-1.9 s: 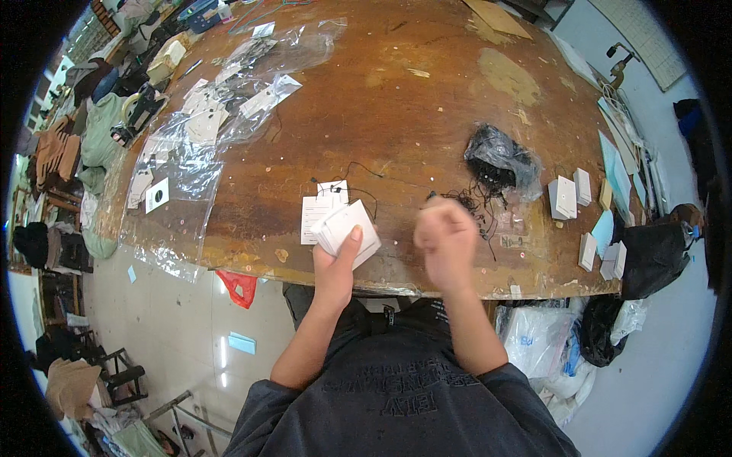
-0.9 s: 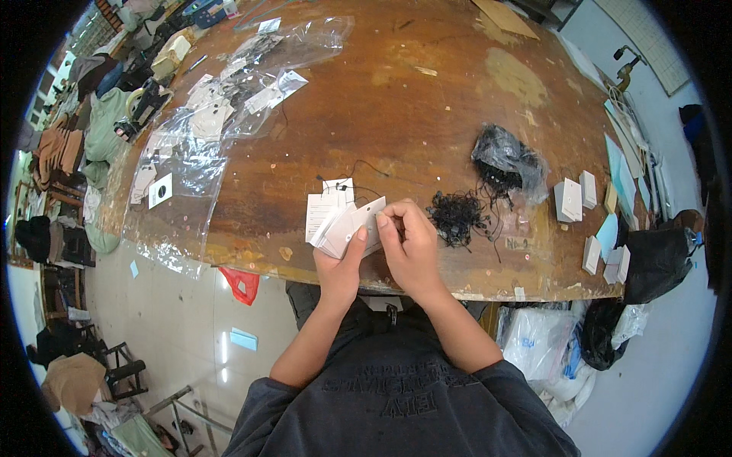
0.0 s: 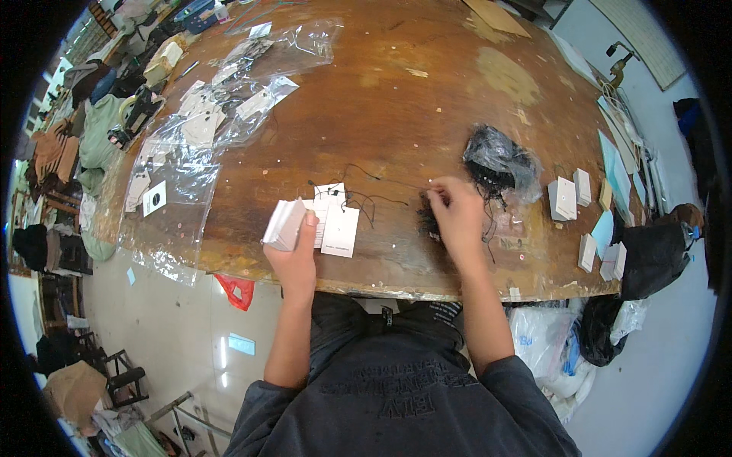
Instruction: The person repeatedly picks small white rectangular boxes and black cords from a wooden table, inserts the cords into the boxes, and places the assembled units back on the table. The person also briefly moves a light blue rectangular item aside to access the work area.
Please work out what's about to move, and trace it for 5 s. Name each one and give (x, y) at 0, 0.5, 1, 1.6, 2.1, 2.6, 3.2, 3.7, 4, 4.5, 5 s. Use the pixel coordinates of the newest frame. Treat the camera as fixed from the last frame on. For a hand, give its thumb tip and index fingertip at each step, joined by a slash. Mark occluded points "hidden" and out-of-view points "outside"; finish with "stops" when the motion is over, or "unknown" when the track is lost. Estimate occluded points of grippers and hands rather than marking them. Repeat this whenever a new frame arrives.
stack of white paper tags: (285, 225) (347, 234) (321, 229) (334, 234) (355, 266) (263, 217) (289, 225) (326, 237) (340, 229) (334, 232) (334, 238)
white paper tag: hidden hidden hidden (363, 222) (354, 221) (316, 217) stops
left hand: (305, 215)/(298, 208) (377, 236)/(369, 213) (331, 226)/(332, 199) (353, 231)/(344, 215) (364, 250)/(362, 233) (291, 207)/(278, 201) (318, 215)/(310, 204) (331, 229)/(334, 207) (348, 222)/(345, 205) (354, 227)/(353, 214) (355, 230)/(347, 221)
right hand: (435, 193)/(438, 182) (479, 180)/(475, 170) (395, 246)/(392, 237) (376, 222)/(375, 223) (367, 228)/(366, 226) (423, 204)/(427, 198) (531, 153)/(537, 141) (381, 246)/(381, 242) (441, 211)/(446, 225) (373, 228)/(371, 224) (374, 226)/(376, 221)

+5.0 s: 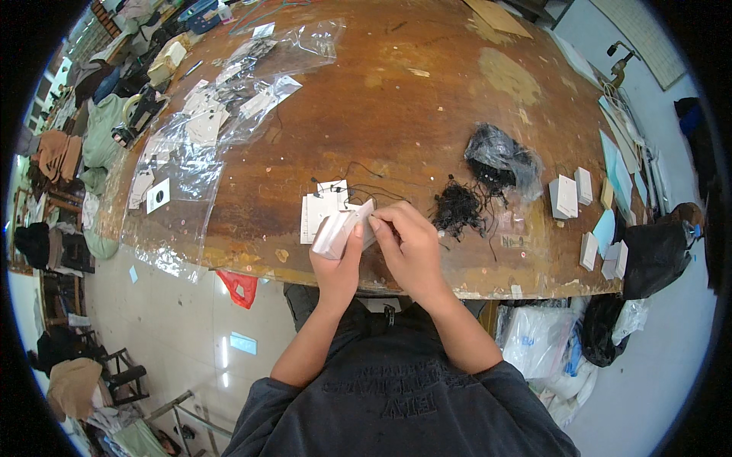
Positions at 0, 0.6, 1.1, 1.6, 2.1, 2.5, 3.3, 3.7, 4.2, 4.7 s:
stack of white paper tags: (336, 234) (374, 262) (281, 223) (361, 236) (308, 217) (342, 227) (332, 241) (375, 270) (307, 223) (327, 219)
white paper tag: (364, 216) (368, 218) (350, 227) (350, 227) (350, 227) (350, 227) (350, 227) (350, 227) hidden hidden
white paper tag: hidden hidden hidden hidden hidden hidden (364, 214) (378, 222) (352, 218) (352, 218)
left hand: (357, 226)/(349, 217) (368, 248)/(380, 236) (306, 213)/(299, 205) (380, 232)/(381, 217) (325, 212)/(326, 188) (357, 221)/(353, 209) (359, 233)/(349, 217) (368, 245)/(369, 235) (334, 220)/(328, 208) (340, 210)/(340, 191)
right hand: (376, 222)/(378, 217) (376, 227)/(377, 233) (467, 154)/(468, 149) (395, 211)/(388, 203) (433, 209)/(424, 218) (385, 215)/(385, 215) (367, 218)/(371, 213) (391, 205)/(400, 214) (461, 163)/(461, 157) (416, 213)/(417, 215)

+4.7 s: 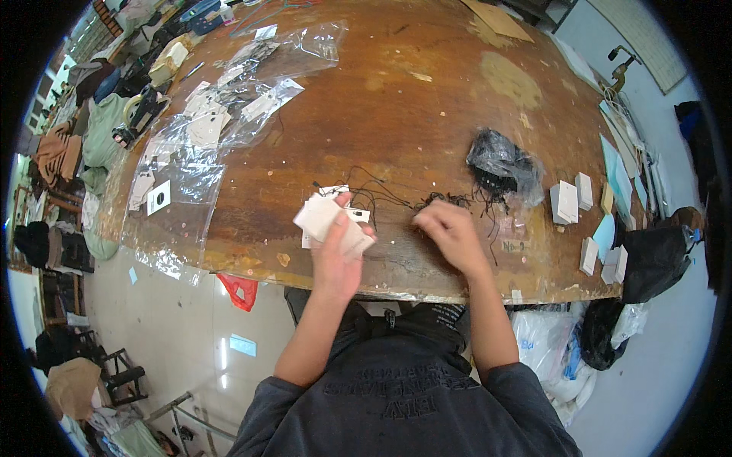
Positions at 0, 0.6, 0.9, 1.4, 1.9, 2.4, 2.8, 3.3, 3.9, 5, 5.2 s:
stack of white paper tags: (329, 224) (342, 228) (342, 234) (338, 239) (371, 271) (324, 243) (379, 253) (351, 234) (340, 241) (347, 228) (342, 233)
white paper tag: hidden hidden (368, 225) (368, 218) (334, 213) (334, 213) (334, 213) (334, 213) (334, 213) hidden hidden
white paper tag: hidden hidden hidden hidden hidden hidden hidden hidden (373, 220) (385, 233) (377, 224)
left hand: (342, 215)/(342, 196) (362, 225)/(361, 214) (364, 229)/(359, 217) (364, 233)/(355, 219) (378, 253)/(374, 241) (350, 236)/(344, 228) (400, 261)/(402, 239) (364, 228)/(361, 208) (366, 233)/(360, 223) (377, 242)/(368, 223) (371, 236)/(364, 221)
right hand: (418, 219)/(419, 220) (372, 227)/(374, 212) (379, 224)/(379, 214) (376, 218)/(379, 214) (448, 196)/(448, 199) (495, 168)/(496, 163) (442, 199)/(442, 187) (476, 212)/(468, 224) (381, 227)/(385, 224) (401, 228)/(401, 230) (389, 220)/(386, 224)

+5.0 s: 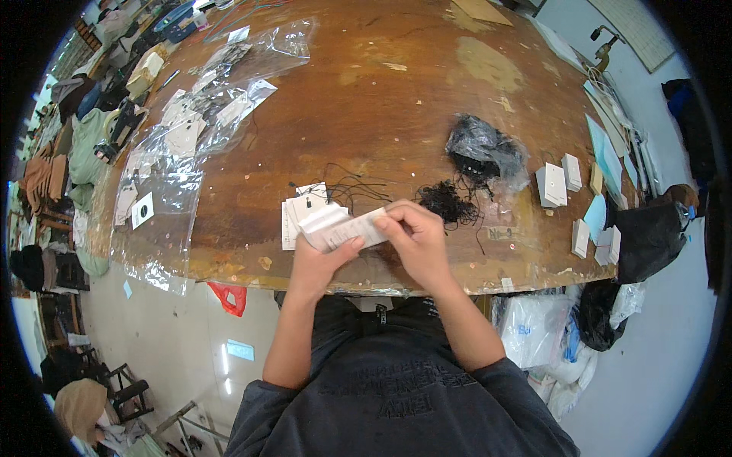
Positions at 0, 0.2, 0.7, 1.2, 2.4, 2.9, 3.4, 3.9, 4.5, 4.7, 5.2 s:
stack of white paper tags: (326, 226) (321, 232) (323, 232) (325, 239) (389, 261) (327, 228) (324, 231) (323, 236) (317, 240) (269, 220) (284, 228)
white paper tag: (361, 230) (352, 221) (351, 216) (315, 221) (315, 221) hidden hidden hidden hidden hidden hidden
white paper tag: hidden hidden hidden hidden hidden hidden (352, 222) (354, 211) (348, 222) (324, 218) (324, 218)
left hand: (357, 238)/(348, 220) (351, 233)/(343, 218) (348, 230)/(339, 216) (347, 243)/(323, 225) (407, 269)/(408, 257) (349, 224)/(348, 216) (345, 228)/(334, 213) (345, 227)/(338, 219) (348, 247)/(342, 234) (299, 213)/(287, 205) (302, 223)/(303, 211)
right hand: (380, 223)/(381, 225) (367, 215)/(364, 220) (385, 193)/(380, 197) (421, 191)/(421, 182) (472, 167)/(461, 150) (364, 230)/(368, 228) (368, 221)/(372, 219) (361, 223)/(364, 220) (420, 181)/(431, 190) (441, 171)/(449, 175) (493, 135)/(495, 131)

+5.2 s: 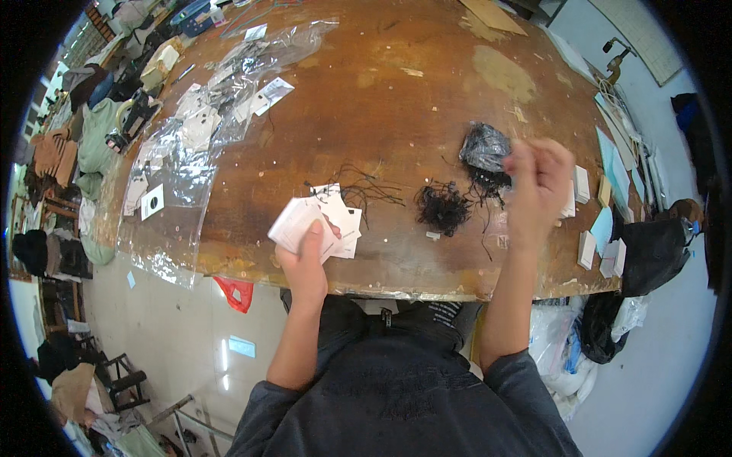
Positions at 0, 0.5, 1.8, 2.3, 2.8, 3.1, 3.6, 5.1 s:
stack of white paper tags: (297, 226) (323, 225) (275, 223) (348, 232) (333, 225) (340, 229) (323, 238) (277, 218)
white paper tag: hidden (347, 218) (325, 220) (325, 220) hidden hidden hidden hidden
white paper tag: hidden hidden hidden hidden hidden hidden (354, 222) (326, 214)
left hand: (316, 223)/(317, 211) (334, 221)/(325, 207) (303, 211)/(295, 206) (366, 231)/(363, 216) (341, 217)/(345, 203) (348, 221)/(342, 207) (349, 229)/(340, 219) (310, 208)/(296, 202)
right hand: (507, 145)/(510, 141) (417, 198)/(416, 198) (455, 181)/(453, 174) (391, 199)/(386, 187) (450, 197)/(443, 200) (398, 217)/(407, 225) (371, 221)/(374, 216) (436, 186)/(444, 187)

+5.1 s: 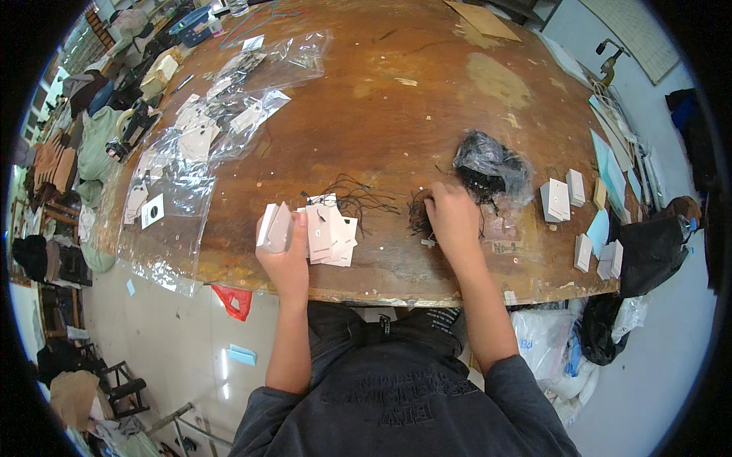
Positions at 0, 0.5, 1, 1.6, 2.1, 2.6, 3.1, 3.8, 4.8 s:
stack of white paper tags: (274, 227) (294, 241) (299, 242) (334, 242) (329, 261) (319, 255) (329, 270) (264, 234) (315, 241)
white paper tag: hidden hidden hidden hidden (355, 224) (349, 225) (353, 227) (327, 232) hidden
left hand: (307, 217)/(293, 212) (323, 230)/(312, 221) (314, 230)/(317, 214) (343, 234)/(339, 220) (349, 245)/(343, 233) (343, 244)/(331, 229) (353, 250)/(343, 234) (290, 222)/(278, 214) (317, 228)/(327, 213)
right hand: (431, 194)/(438, 195) (499, 154)/(501, 135) (380, 256)/(377, 251) (372, 234)/(375, 231) (357, 233)/(360, 229) (356, 232)/(357, 230) (357, 230)/(359, 229) (433, 193)/(437, 189) (446, 212)/(446, 223)

